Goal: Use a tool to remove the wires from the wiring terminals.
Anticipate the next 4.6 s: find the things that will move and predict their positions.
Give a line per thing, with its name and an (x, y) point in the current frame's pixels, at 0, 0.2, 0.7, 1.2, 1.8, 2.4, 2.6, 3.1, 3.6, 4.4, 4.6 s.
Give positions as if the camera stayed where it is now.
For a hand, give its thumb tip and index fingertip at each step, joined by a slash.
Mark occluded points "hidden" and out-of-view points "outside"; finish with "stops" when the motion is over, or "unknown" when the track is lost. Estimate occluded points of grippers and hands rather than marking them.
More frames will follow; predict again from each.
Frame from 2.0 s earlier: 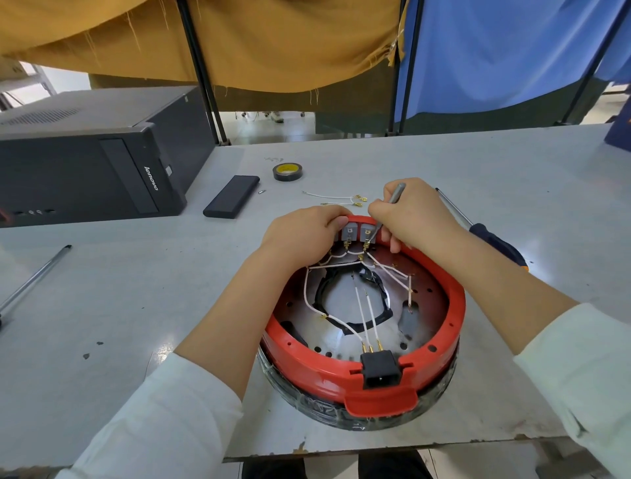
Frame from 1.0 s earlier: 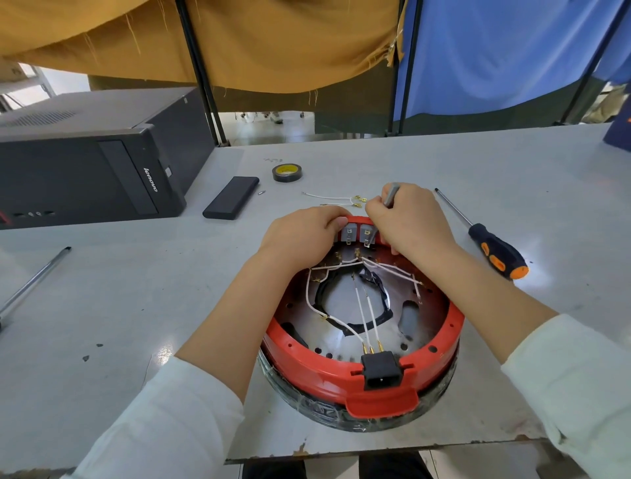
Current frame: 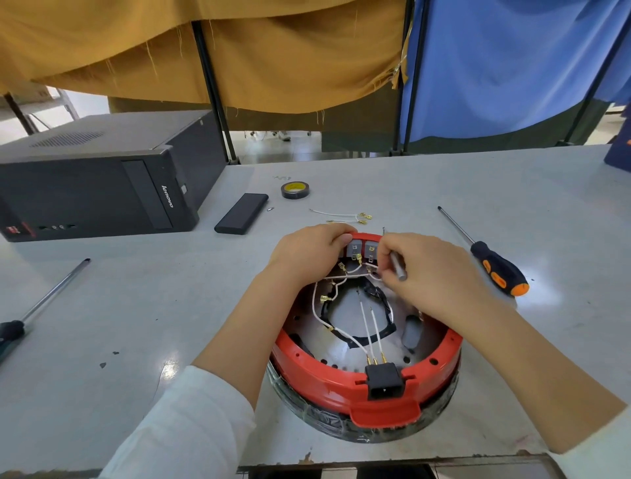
round red cooker base: (364, 334) (363, 334) (364, 335) (367, 332) (372, 326) (368, 339) (359, 330) (366, 334) (353, 330) (350, 328) (354, 333)
slim silver screwdriver: (394, 259) (410, 242) (421, 234) (410, 196) (374, 206) (391, 229) (409, 236) (407, 234) (407, 236) (372, 196) (374, 203)
short white wire with several brass connectors: (358, 267) (362, 246) (364, 222) (377, 193) (350, 218) (340, 221) stops
left hand: (345, 231)/(354, 229) (349, 212)/(358, 222) (357, 223)/(353, 236) (342, 224)/(336, 237) (339, 225)/(339, 237) (338, 237)/(338, 237) (313, 240)/(308, 243) (313, 258)/(295, 224) (283, 257)/(285, 254) (333, 234)/(343, 224) (325, 236)/(340, 230)
right hand: (385, 266)/(384, 266) (395, 244)/(392, 249) (395, 240)/(398, 240) (396, 208)/(396, 203) (357, 220)/(359, 215) (369, 243)/(363, 234) (393, 254)/(382, 241) (405, 249)/(388, 246) (394, 252)/(386, 245) (356, 180)/(346, 207) (355, 180)/(355, 212)

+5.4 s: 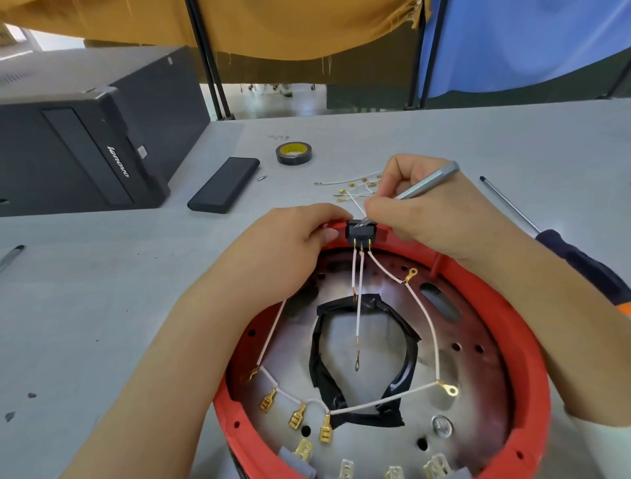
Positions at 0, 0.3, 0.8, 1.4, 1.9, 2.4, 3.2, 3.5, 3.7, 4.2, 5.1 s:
slim silver screwdriver: (412, 193) (407, 197) (388, 182) (387, 192) (380, 195) (382, 186) (368, 197) (385, 186) (383, 188) (376, 188) (382, 193)
left hand: (333, 225)/(356, 211) (337, 225)/(364, 210) (352, 229)/(346, 237) (334, 226)/(352, 213) stops
right hand: (359, 209)/(383, 208) (358, 210)/(385, 213) (356, 162)/(375, 184) (357, 180)/(383, 201) (346, 190)/(377, 202) (354, 168)/(377, 194) (340, 180)/(366, 205) (357, 167)/(380, 193) (355, 170)/(377, 197) (350, 167)/(365, 195) (346, 188)/(375, 209)

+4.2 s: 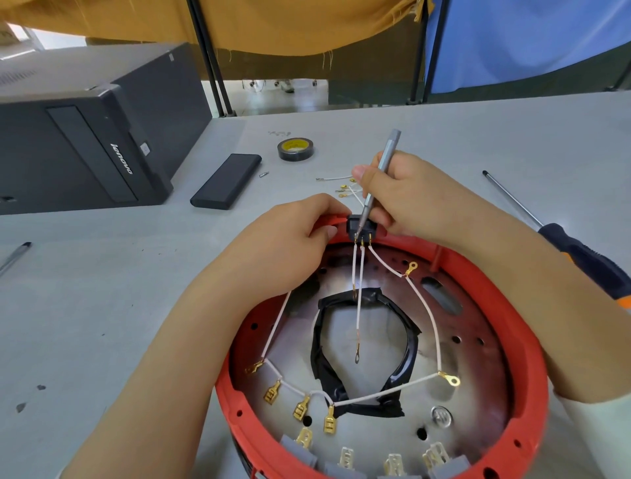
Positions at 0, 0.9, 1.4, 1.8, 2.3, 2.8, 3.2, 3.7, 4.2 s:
slim silver screwdriver: (377, 182) (382, 187) (380, 185) (377, 179) (380, 181) (375, 179) (377, 179) (377, 181) (393, 171)
right hand: (351, 161)/(367, 190) (347, 182)/(375, 203) (346, 179)/(370, 198) (349, 159)/(368, 186) (353, 164)/(373, 191) (351, 158)/(370, 188) (353, 158)/(371, 188) (352, 158)/(367, 189) (342, 169)/(328, 185)

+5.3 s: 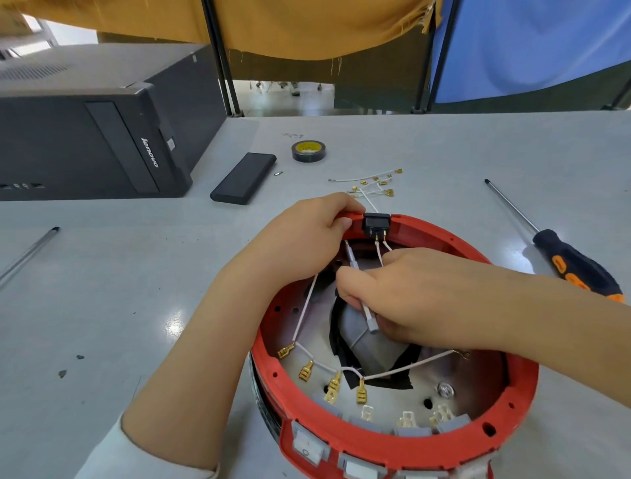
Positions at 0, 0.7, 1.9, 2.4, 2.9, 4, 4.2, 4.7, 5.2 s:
slim silver screwdriver: (361, 287) (483, 119) (407, 195) (402, 194) (405, 194) (403, 194) (401, 195) (395, 188) (420, 168)
white wire with brass ends: (363, 334) (411, 169) hidden hidden hidden hidden hidden hidden hidden
right hand: (386, 304)/(366, 295) (421, 162)/(460, 125) (376, 157)/(374, 224) (374, 161)/(400, 206) (368, 176)/(403, 201) (368, 178)/(398, 203) (365, 182)/(397, 202) (373, 177)/(406, 194) (364, 162)/(364, 174)

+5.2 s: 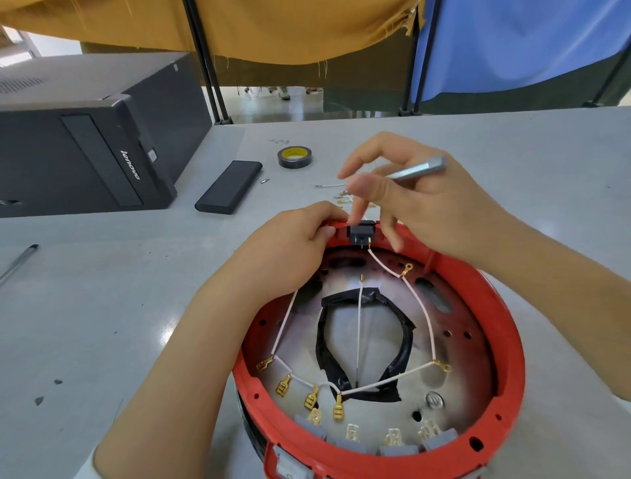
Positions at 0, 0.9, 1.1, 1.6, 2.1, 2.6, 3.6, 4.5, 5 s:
round red cooker base: (379, 351) (378, 352) (376, 350) (381, 348) (381, 348) (382, 361) (390, 359) stops
slim silver screwdriver: (399, 176) (382, 264) (398, 240) (408, 177) (393, 174) (405, 202) (400, 206) (389, 186) (402, 197)
white wire with brass ends: (359, 331) (348, 317) (355, 304) (363, 201) (343, 205) stops
left hand: (330, 225)/(349, 222) (328, 221)/(350, 214) (341, 224)/(357, 234) (330, 225)/(352, 215) (329, 224)/(350, 214) (333, 231)/(345, 227) (343, 227)/(370, 226) (342, 225)/(366, 225) (343, 225)/(365, 226)
right hand: (342, 172)/(344, 183) (374, 269)/(359, 273) (387, 247)/(375, 243) (388, 202)/(393, 181) (366, 172)/(376, 178) (370, 165)/(369, 223) (363, 209)/(395, 217) (353, 192)/(385, 200) (365, 183)/(399, 206)

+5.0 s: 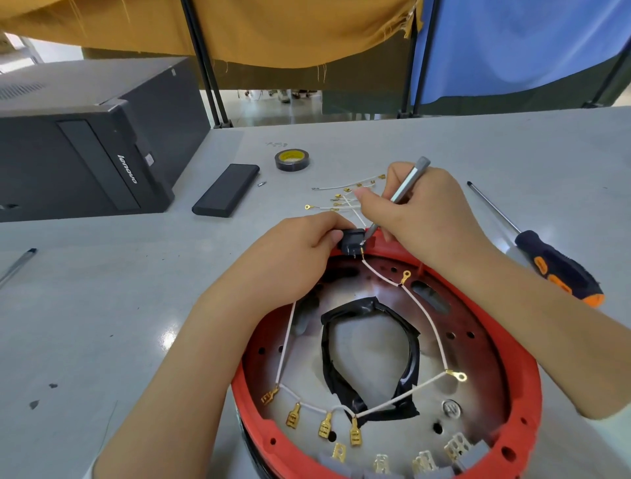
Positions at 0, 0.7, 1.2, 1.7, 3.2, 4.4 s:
slim silver screwdriver: (395, 200) (376, 195) (383, 191) (383, 198) (400, 279) (449, 165)
long white wire harness with brass terminals: (362, 415) (362, 415) (362, 415) (362, 415) (359, 412) (378, 185)
right hand: (358, 186)/(393, 209) (357, 193)/(380, 204) (359, 164)/(376, 198) (357, 175)/(381, 209) (391, 294)/(392, 292) (411, 195)/(424, 174)

